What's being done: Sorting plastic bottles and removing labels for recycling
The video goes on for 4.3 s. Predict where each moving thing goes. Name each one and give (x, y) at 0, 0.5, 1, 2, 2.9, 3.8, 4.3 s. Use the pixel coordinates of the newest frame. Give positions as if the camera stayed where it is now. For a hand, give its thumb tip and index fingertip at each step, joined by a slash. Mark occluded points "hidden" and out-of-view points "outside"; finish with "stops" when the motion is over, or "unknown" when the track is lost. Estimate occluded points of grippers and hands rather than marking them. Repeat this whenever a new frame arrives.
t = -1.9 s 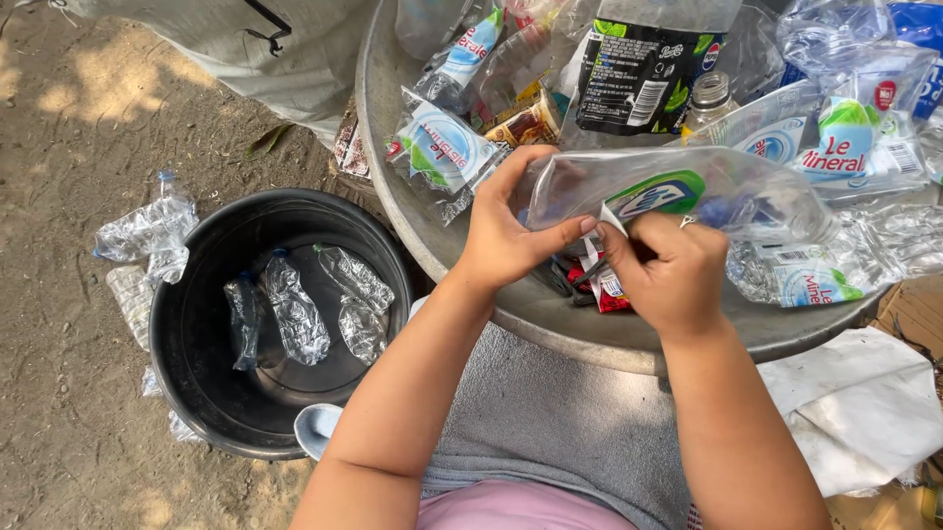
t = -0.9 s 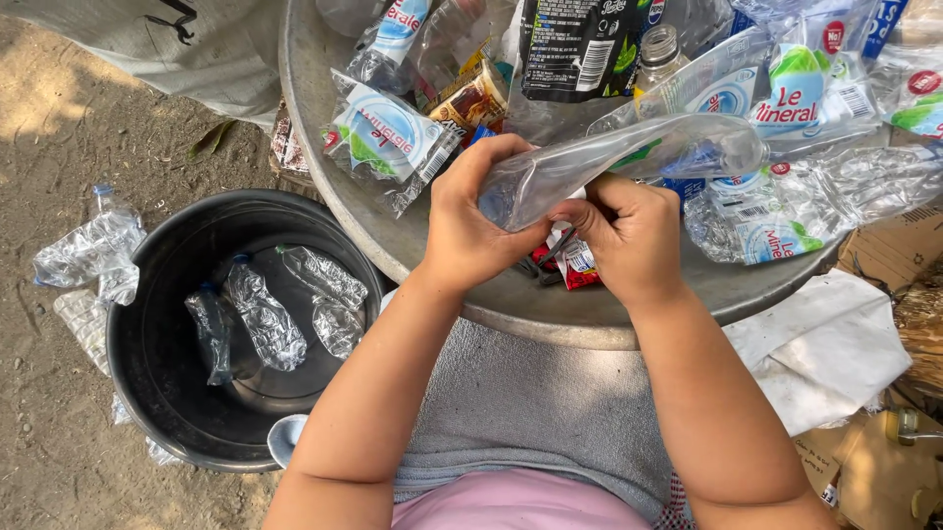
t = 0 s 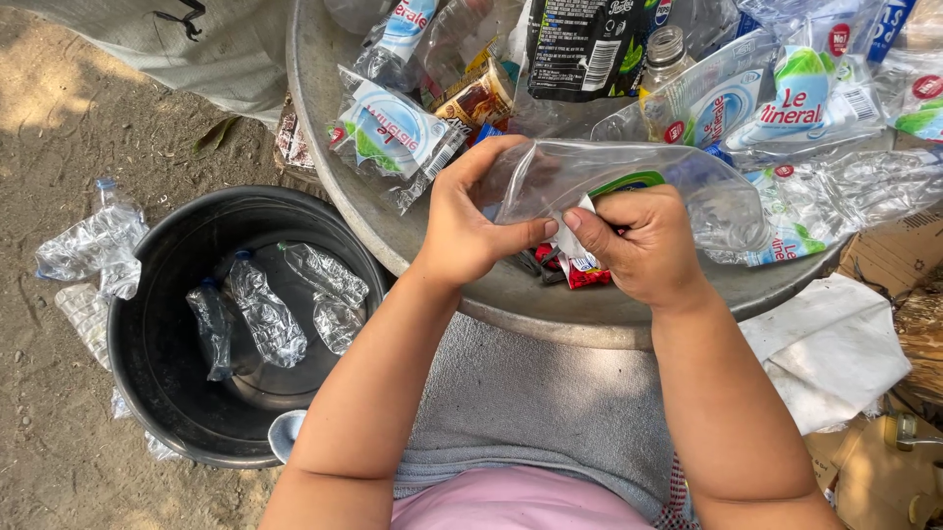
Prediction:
clear flattened dish soap bottle: (626, 188) (625, 190) (628, 189) (617, 161) (619, 175) stops
green Joy label with white backing: (607, 203) (604, 210) (607, 211) (596, 182) (596, 191) (609, 189) (606, 194)
left hand: (573, 232)/(550, 160) (563, 241)/(546, 157) (557, 245)/(544, 157) (545, 272)/(573, 185) (556, 236)/(576, 161) (535, 267)/(591, 163) (532, 267)/(592, 167)
right hand: (561, 211)/(610, 267) (565, 222)/(622, 271) (569, 230)/(634, 273) (572, 211)/(571, 212) (531, 247)/(585, 233) (571, 228)/(610, 246) (580, 230)/(622, 252)

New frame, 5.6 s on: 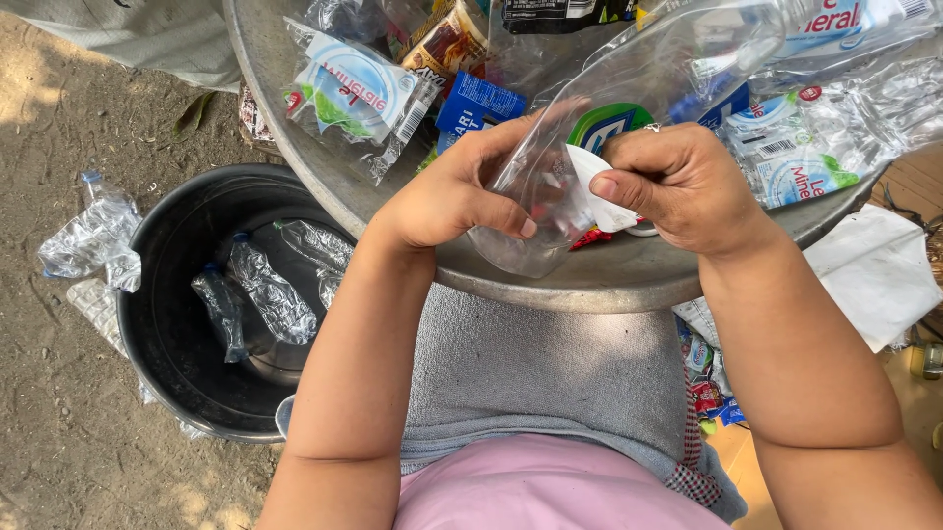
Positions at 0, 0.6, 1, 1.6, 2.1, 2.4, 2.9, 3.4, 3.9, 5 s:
clear flattened dish soap bottle: (619, 110) (642, 94) (601, 89) (603, 83) (615, 89) (615, 77) (629, 70) (639, 76) (639, 88) (630, 90)
green Joy label with white backing: (607, 159) (598, 141) (584, 120) (586, 106) (598, 109) (599, 97) (591, 101) (608, 100) (620, 107) (627, 117)
left hand: (508, 235)/(578, 110) (536, 205)/(559, 104) (533, 188)/(547, 84) (526, 188)/(549, 85) (538, 190)/(550, 96) (540, 142)/(546, 112) (547, 131)/(552, 140) (548, 131)/(557, 147) (556, 141)/(565, 154) (549, 144)/(566, 140)
right hand: (597, 189)/(638, 213) (575, 152)/(580, 143) (515, 168)/(583, 127) (553, 156)/(557, 151) (568, 165)/(593, 184) (552, 153)/(574, 174) (525, 158)/(573, 140) (551, 130)/(598, 166) (578, 136)/(621, 187) (594, 148)/(647, 203)

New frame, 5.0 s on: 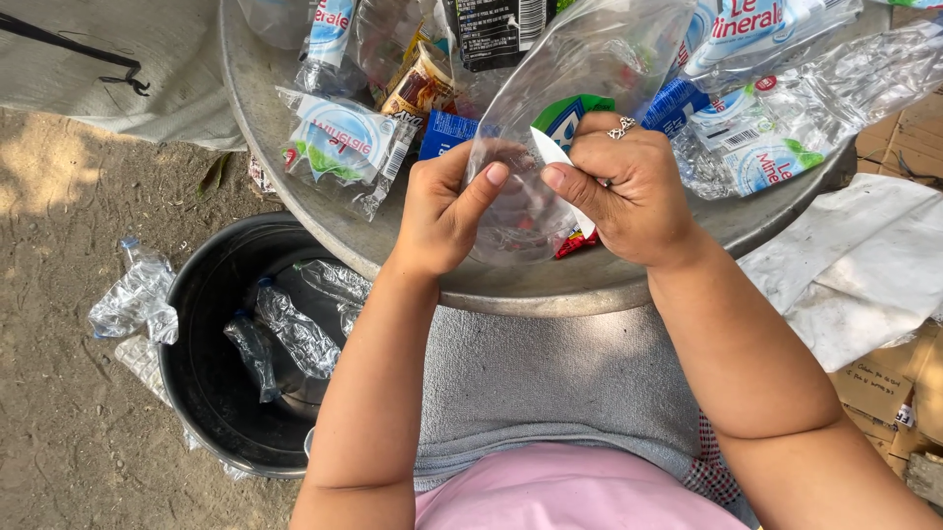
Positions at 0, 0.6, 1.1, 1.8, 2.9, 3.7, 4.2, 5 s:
clear flattened dish soap bottle: (572, 110) (569, 110) (570, 107) (570, 112) (565, 118) (517, 102) (506, 97) (581, 85)
green Joy label with white backing: (567, 135) (569, 153) (576, 158) (587, 166) (609, 169) (564, 150) (543, 142) (566, 165)
left hand: (504, 168)/(523, 162) (503, 166)/(522, 160) (500, 160)/(522, 155) (500, 160)/(526, 157) (492, 159)/(513, 148) (452, 167)/(456, 149) (447, 160)/(454, 143) (493, 180)/(483, 150)
right hand: (540, 167)/(601, 210) (550, 167)/(610, 214) (563, 165)/(616, 215) (590, 169)/(634, 217) (633, 158)/(643, 190) (575, 147)/(644, 104) (572, 163)/(583, 153) (548, 129)/(568, 166)

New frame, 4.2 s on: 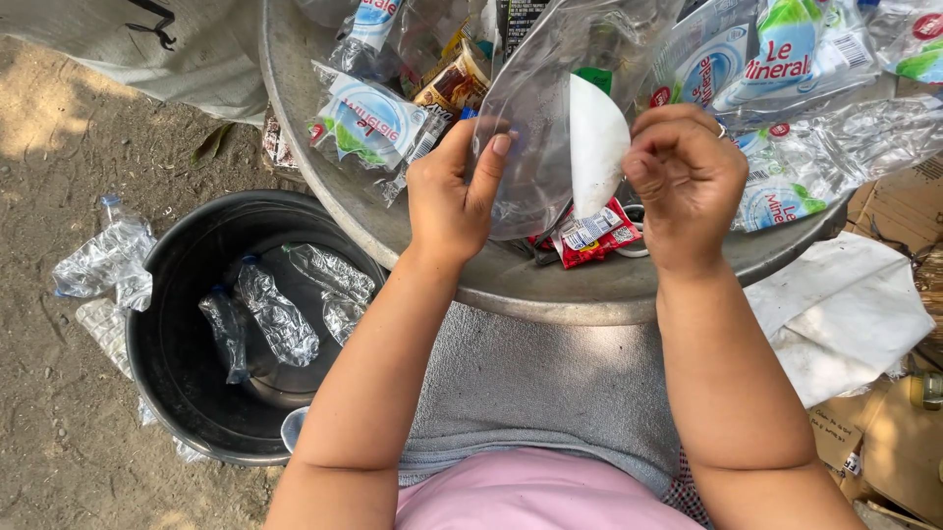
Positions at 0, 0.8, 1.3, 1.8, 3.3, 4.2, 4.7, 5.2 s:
clear flattened dish soap bottle: (567, 91) (642, 91) (614, 99) (577, 94) (563, 107) (565, 109) (551, 152) (510, 128)
green Joy label with white backing: (595, 140) (605, 168) (615, 159) (613, 157) (633, 174) (663, 174) (695, 169) (820, 172)
left hand: (500, 143)/(506, 130) (539, 170)/(533, 141) (516, 145)/(526, 137) (500, 122)/(520, 137) (485, 129)/(510, 135) (483, 126)/(507, 140) (476, 121)/(493, 146) (404, 103)/(433, 122)
right hand: (624, 163)/(627, 157) (595, 130)/(605, 170) (624, 129)/(614, 169) (632, 132)/(619, 172) (689, 151)/(677, 176) (745, 148)/(721, 153) (795, 165)/(765, 155) (920, 212)/(891, 145)

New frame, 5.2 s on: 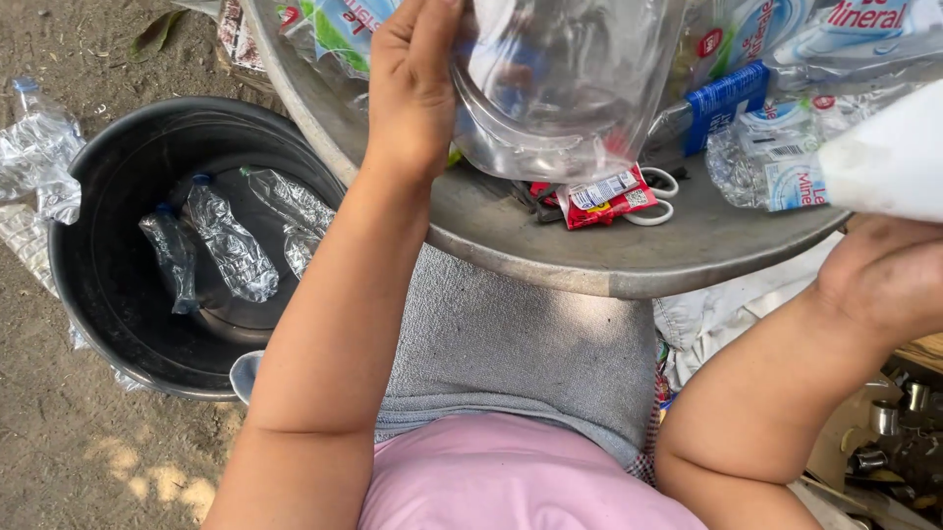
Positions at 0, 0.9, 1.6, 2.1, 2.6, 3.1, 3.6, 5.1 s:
clear flattened dish soap bottle: (567, 52) (542, 27) (588, 25) (615, 47) (621, 28) (664, 25) (337, 201) (295, 280)
green Joy label with white backing: (891, 159) hidden (623, 205) stops
left hand: outside/(471, 30) outside/(472, 35) (496, 18)/(525, 14) (560, 145)/(561, 57) (555, 135)/(550, 60) (564, 157)/(498, 33) (291, 389)/(197, 305) (547, 258)/(569, 182)
right hand: outside (581, 232)/(563, 199) (684, 83)/(698, 24) (634, 127)/(659, 89) (628, 123)/(649, 80) (702, 125)/(767, 8) (391, 326)/(382, 203) (699, 176)/(677, 157)

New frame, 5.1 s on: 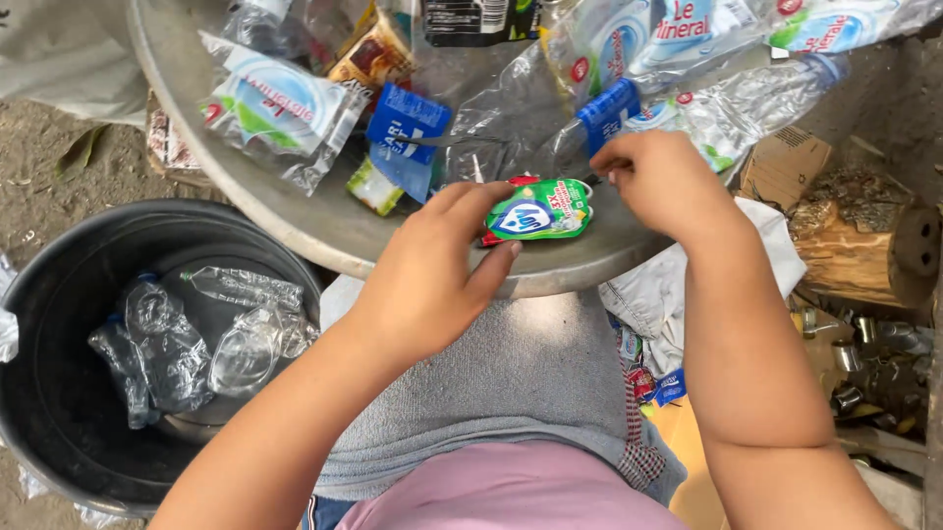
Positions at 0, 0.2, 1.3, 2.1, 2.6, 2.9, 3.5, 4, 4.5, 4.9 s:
white-handled scissors: hidden hidden (685, 221) (766, 198) (685, 184) (571, 181) (518, 192) (517, 185) (520, 184) (523, 180)
Pocari Sweat bottle with blue label: (601, 121) (601, 121) (601, 121) (624, 127) (488, 57) (423, 40) (453, 54) (459, 59) (466, 66) (475, 61)
left hand: (504, 258)/(510, 191) (544, 232)/(549, 191) (574, 168)/(573, 130) (630, 117)/(651, 89) (516, 133)/(489, 91) (433, 117)/(404, 92) (464, 142)/(417, 101) (471, 142)/(435, 95) stops
right hand: (618, 177)/(597, 164) (603, 198)/(592, 175) (731, 239)/(726, 228) (769, 250)/(796, 211) (668, 289)/(628, 178) (584, 225)/(530, 216) (523, 221)/(510, 240) (513, 228)/(513, 242) stops

